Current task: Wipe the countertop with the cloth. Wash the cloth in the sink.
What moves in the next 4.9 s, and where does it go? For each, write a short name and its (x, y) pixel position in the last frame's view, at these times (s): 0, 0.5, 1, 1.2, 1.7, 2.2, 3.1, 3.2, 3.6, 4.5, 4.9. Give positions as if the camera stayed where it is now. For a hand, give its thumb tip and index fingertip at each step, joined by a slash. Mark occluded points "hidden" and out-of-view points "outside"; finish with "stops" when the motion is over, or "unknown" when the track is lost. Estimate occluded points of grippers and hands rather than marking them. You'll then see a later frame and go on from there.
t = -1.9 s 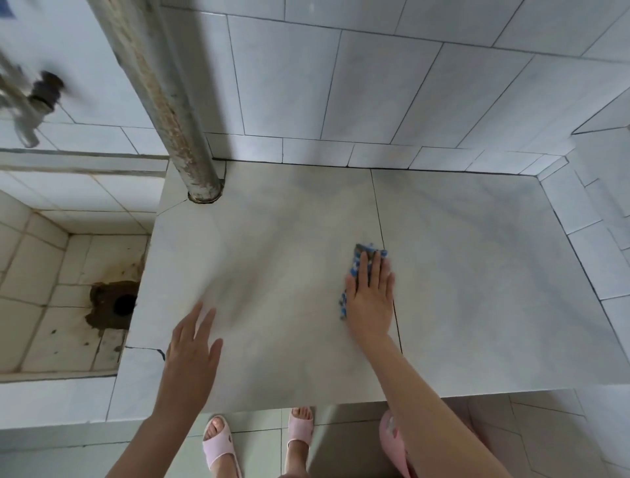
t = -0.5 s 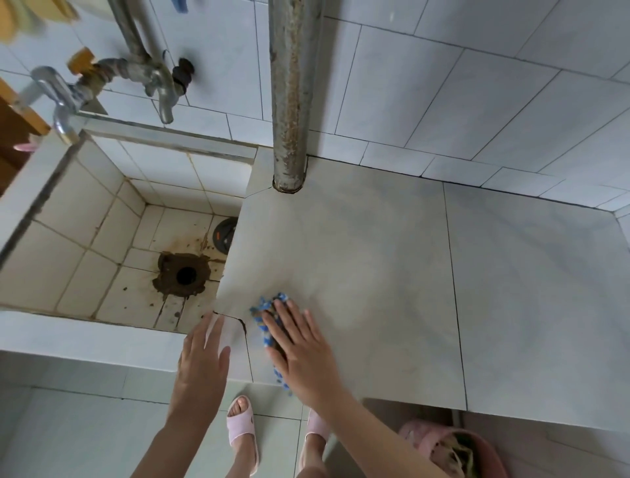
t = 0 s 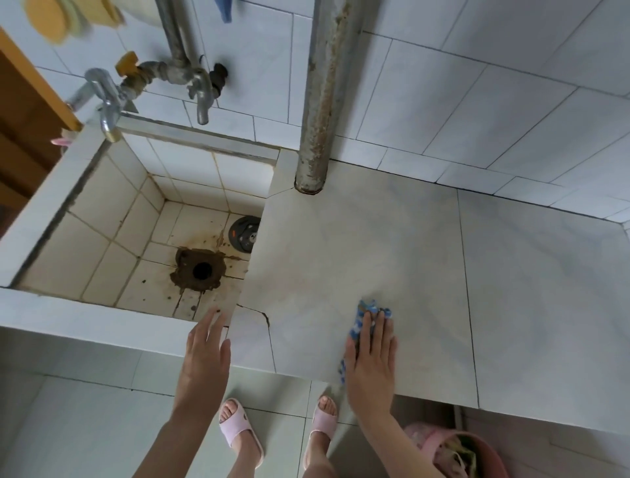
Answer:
blue patterned cloth: (361, 323) (205, 332) (136, 326) (129, 325) (116, 263) (107, 221) (118, 164) (123, 167) (130, 168) (131, 178) (138, 179)
chrome faucet lever handle: (89, 89) (89, 89) (89, 89) (89, 89) (89, 89) (89, 89) (105, 91) (107, 92) (112, 94) (116, 99) (116, 99)
left hand: (228, 340)/(226, 311) (155, 354)/(155, 326) (104, 350)/(107, 321) (85, 337)/(90, 311) (92, 251)/(96, 238) (103, 202)/(103, 200) (101, 148)/(109, 152) (104, 150)/(111, 153) (113, 149)/(119, 149) (129, 173)/(134, 166) (131, 175)/(138, 171)
right hand: (356, 350)/(362, 327) (194, 360)/(211, 321) (142, 353)/(142, 316) (132, 343)/(130, 317) (113, 242)/(125, 262) (117, 141)/(138, 138) (95, 111)/(102, 73) (98, 111)/(103, 71) (102, 112)/(110, 69) (120, 157)/(133, 163) (160, 159)/(150, 166)

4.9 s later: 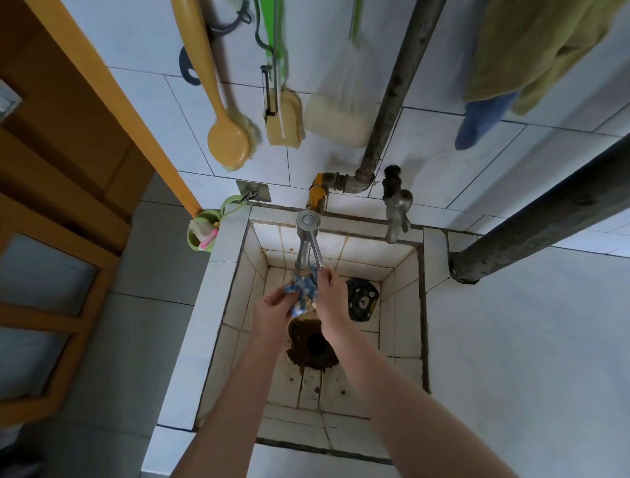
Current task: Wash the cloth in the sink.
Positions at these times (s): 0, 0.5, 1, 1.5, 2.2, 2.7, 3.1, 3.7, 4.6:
blue patterned cloth: (302, 294) (305, 295) (299, 288) (293, 280) (303, 282) (303, 285) (300, 281) (307, 284) (296, 288)
left hand: (297, 292)/(299, 283) (304, 294)/(302, 282) (296, 288)/(298, 276) (292, 285)/(292, 270) (299, 293)/(289, 270) (289, 271)/(294, 280) (287, 272)/(292, 270) (302, 285)/(303, 279) (300, 282)/(298, 274)
right hand: (321, 268)/(310, 276) (326, 264)/(312, 272) (308, 277)/(297, 279) (293, 280)/(291, 270) (318, 261)/(317, 260) (307, 268)/(314, 271) (307, 269)/(313, 264) (307, 267)/(303, 270) (296, 276)/(287, 279)

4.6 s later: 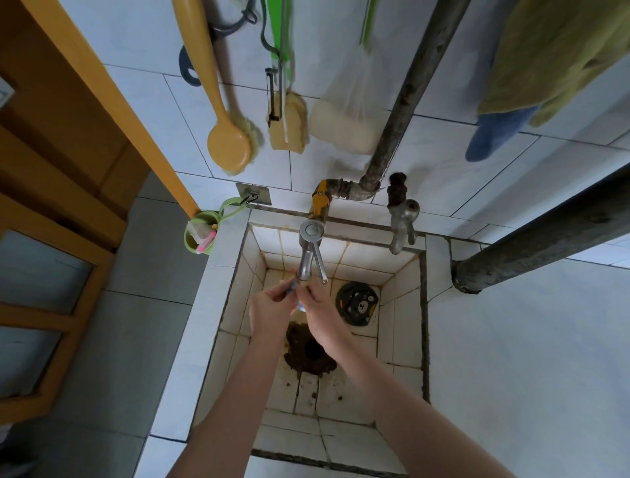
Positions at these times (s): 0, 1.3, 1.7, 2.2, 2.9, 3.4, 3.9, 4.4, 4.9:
left hand: (300, 290)/(299, 282) (285, 293)/(283, 288) (299, 296)/(301, 289) (295, 296)/(302, 288) (301, 298)/(303, 288) (301, 299)/(302, 284) (301, 294)/(307, 282) (296, 293)/(299, 282) (285, 291)/(287, 280)
right hand: (296, 284)/(287, 287) (292, 296)/(294, 290) (309, 272)/(310, 267) (296, 283)/(290, 292) (315, 269)/(302, 280) (304, 276)/(295, 279) (296, 278)/(288, 276) (299, 281)/(293, 283) (317, 287)/(310, 278)

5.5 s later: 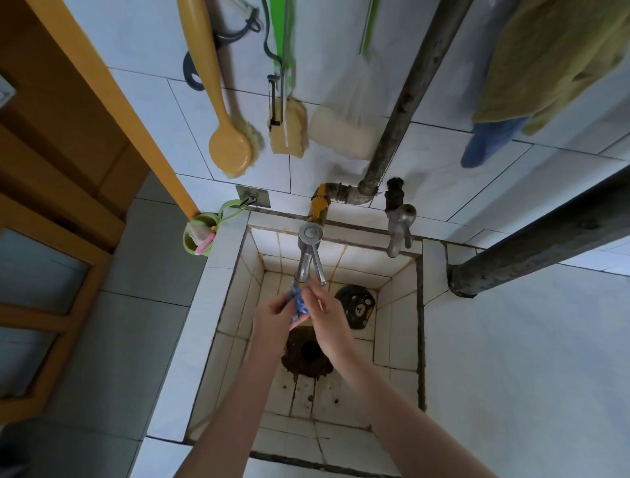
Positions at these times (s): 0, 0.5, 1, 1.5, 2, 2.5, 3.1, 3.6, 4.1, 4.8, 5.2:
left hand: (298, 300)/(306, 291) (296, 298)/(298, 287) (295, 300)/(294, 288) (299, 299)/(297, 286) (292, 298)/(293, 284) (288, 297)/(293, 282) (292, 304)/(294, 286) (298, 306)/(300, 290) (299, 309)/(300, 294) (294, 302)/(296, 287) (303, 302)/(306, 289)
right hand: (302, 292)/(293, 281) (298, 295)/(290, 291) (297, 291)/(288, 298) (298, 291)/(290, 297) (291, 299)/(296, 288) (300, 288)/(291, 290) (305, 290)/(296, 286) (318, 286)/(308, 284) (314, 285)/(305, 284) (320, 281)/(309, 281) (310, 282)/(299, 283)

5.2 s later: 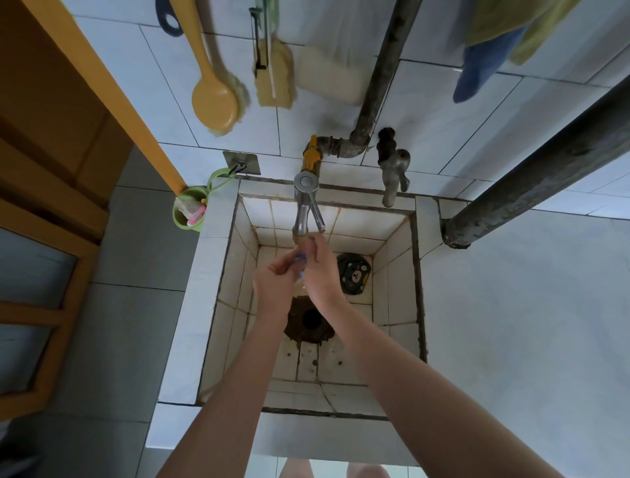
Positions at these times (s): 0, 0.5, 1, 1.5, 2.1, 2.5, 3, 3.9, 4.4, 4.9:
blue patterned cloth: (300, 263) (291, 263) (300, 256) (303, 253) (303, 257) (290, 260) (292, 259) (288, 261) (287, 259) (298, 261)
left hand: (302, 260)/(304, 247) (297, 263)/(294, 249) (300, 252)/(295, 242) (296, 257)/(292, 243) (295, 262)/(292, 247) (292, 247)/(285, 247) (282, 253)/(289, 250) (286, 250)/(290, 247) (287, 252)/(291, 240) (298, 255)/(298, 246)
right hand: (308, 240)/(297, 243) (292, 242)/(286, 242) (294, 247)/(288, 241) (314, 228)/(305, 233) (314, 232)/(305, 243) (292, 244)/(287, 243) (303, 246)/(305, 240) (293, 244)/(284, 248) (299, 234)/(286, 232) (319, 228)/(307, 239)

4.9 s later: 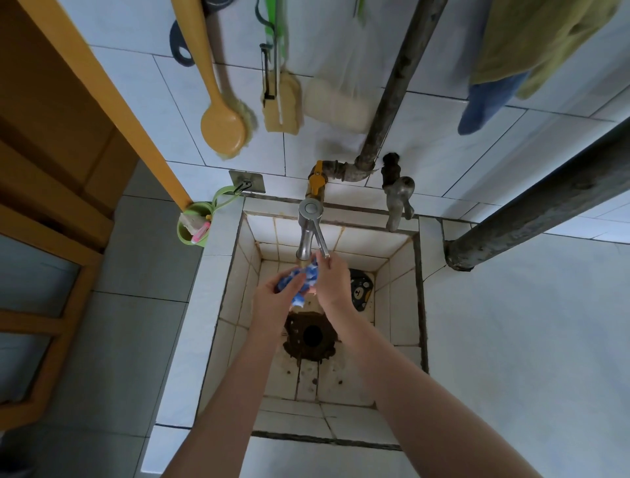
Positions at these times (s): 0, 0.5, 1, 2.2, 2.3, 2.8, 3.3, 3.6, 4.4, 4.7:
left hand: (301, 277)/(301, 267) (294, 279)/(300, 265) (290, 278)/(295, 264) (293, 275)/(292, 263) (300, 280)/(301, 265) (300, 279)/(300, 263) (291, 280)/(291, 264) (297, 282)/(296, 268) (287, 278)/(285, 265) (294, 279)/(299, 267)
right hand: (323, 249)/(310, 261) (290, 268)/(296, 249) (292, 266)/(288, 261) (290, 273)/(283, 262) (294, 269)/(289, 265) (292, 272)/(286, 269) (306, 261)/(291, 269) (308, 265)/(295, 272) (297, 275)/(298, 269) (289, 268)/(290, 254)

